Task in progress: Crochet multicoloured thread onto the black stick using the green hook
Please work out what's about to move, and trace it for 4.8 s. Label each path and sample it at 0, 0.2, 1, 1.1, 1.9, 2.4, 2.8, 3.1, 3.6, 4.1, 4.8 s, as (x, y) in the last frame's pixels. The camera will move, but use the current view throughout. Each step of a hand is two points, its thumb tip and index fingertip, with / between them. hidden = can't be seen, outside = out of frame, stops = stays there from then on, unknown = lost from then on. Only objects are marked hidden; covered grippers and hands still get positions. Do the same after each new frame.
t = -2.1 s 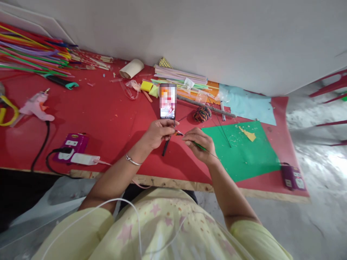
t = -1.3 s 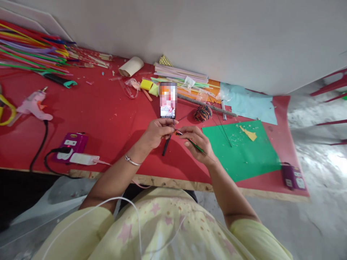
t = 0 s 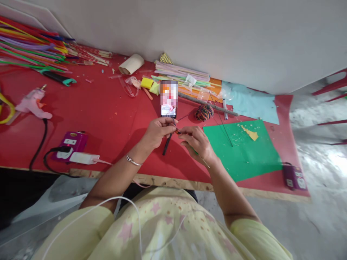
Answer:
green crochet hook: (194, 149) (193, 150) (201, 140) (200, 144) (195, 146) (198, 137) (188, 140) (187, 140) (197, 139) (200, 141) (198, 144)
left hand: (178, 128)/(177, 123) (177, 128)/(176, 124) (178, 128)/(176, 124) (178, 128)/(177, 124) (178, 127)/(175, 123) (180, 127)/(178, 119) (176, 124)/(173, 114) (177, 124)/(174, 116) (172, 128)/(176, 119) (178, 130)/(179, 120) (176, 133)/(178, 124)
right hand: (182, 144)/(177, 138) (182, 144)/(177, 138) (189, 139)/(182, 136) (187, 141)/(181, 137) (184, 143)/(179, 138) (190, 133)/(184, 130) (178, 133)/(176, 127) (178, 133)/(174, 130) (183, 137)/(180, 132) (185, 140)/(181, 133) (184, 142)/(179, 137)

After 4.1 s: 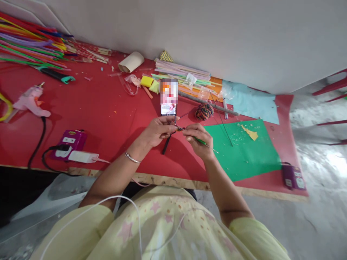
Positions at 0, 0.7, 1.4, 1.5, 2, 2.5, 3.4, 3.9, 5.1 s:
green crochet hook: (200, 141) (198, 143) (193, 149) (193, 148) (196, 146) (201, 136) (194, 133) (196, 132) (196, 122)
left hand: (178, 129)/(178, 119) (176, 132)/(178, 123) (178, 131)/(178, 123) (177, 131)/(178, 122) (175, 132)/(177, 123) (176, 134)/(178, 127) (176, 124)/(174, 117) (178, 125)/(175, 118) (176, 131)/(179, 125)
right hand: (185, 139)/(181, 133) (184, 142)/(179, 136) (181, 141)/(176, 138) (182, 142)/(176, 138) (185, 144)/(178, 140) (190, 133)/(184, 133) (183, 127)/(179, 125) (186, 125)/(182, 123) (193, 117)/(185, 124)

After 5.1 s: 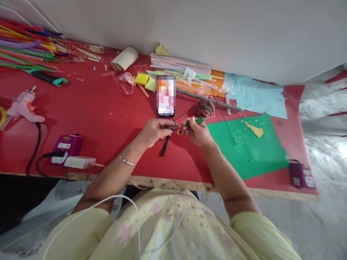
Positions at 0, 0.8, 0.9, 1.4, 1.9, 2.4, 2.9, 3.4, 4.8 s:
green crochet hook: (195, 121) (197, 123) (198, 123) (198, 123) (197, 124) (194, 133) (191, 140) (195, 134) (186, 141)
multicoloured crocheted thread piece: (178, 131) (178, 132) (178, 132) (178, 132) (177, 131) (174, 128) (173, 126) (174, 126) (176, 121)
left hand: (174, 132)/(177, 125) (174, 130)/(176, 127) (174, 130)/(176, 128) (174, 130)/(176, 127) (173, 129)/(175, 127) (172, 126)/(174, 124) (172, 125)/(172, 122) (173, 125)/(172, 121) (178, 120)/(172, 112)
right hand: (192, 117)/(183, 124) (190, 119)/(183, 126) (189, 120)/(183, 127) (189, 121)/(182, 126) (187, 122)/(181, 128) (180, 131)/(176, 133) (175, 136)/(173, 133) (180, 132)/(176, 130) (177, 131)/(175, 124)

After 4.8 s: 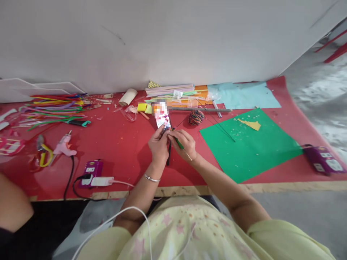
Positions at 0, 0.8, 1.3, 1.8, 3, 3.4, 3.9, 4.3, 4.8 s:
green crochet hook: (179, 144) (184, 148) (183, 151) (185, 152) (190, 142) (190, 141) (190, 144) (192, 143) (187, 127)
multicoloured crocheted thread piece: (169, 131) (169, 136) (170, 135) (170, 137) (173, 140) (173, 138) (172, 141) (175, 137) (161, 126)
left hand: (170, 130)/(165, 125) (168, 134)/(168, 128) (169, 135)/(167, 129) (169, 135)/(168, 131) (171, 136)/(171, 132) (172, 137)/(170, 131) (172, 136)/(170, 132) (175, 135)/(174, 130) (164, 114)/(160, 110)
right hand: (171, 139)/(167, 133) (173, 144)/(168, 140) (174, 146)/(167, 141) (176, 147)/(169, 143) (179, 138)/(177, 139) (181, 136)/(179, 136) (178, 140)/(177, 140) (180, 138)/(178, 137) (169, 121)/(166, 119)

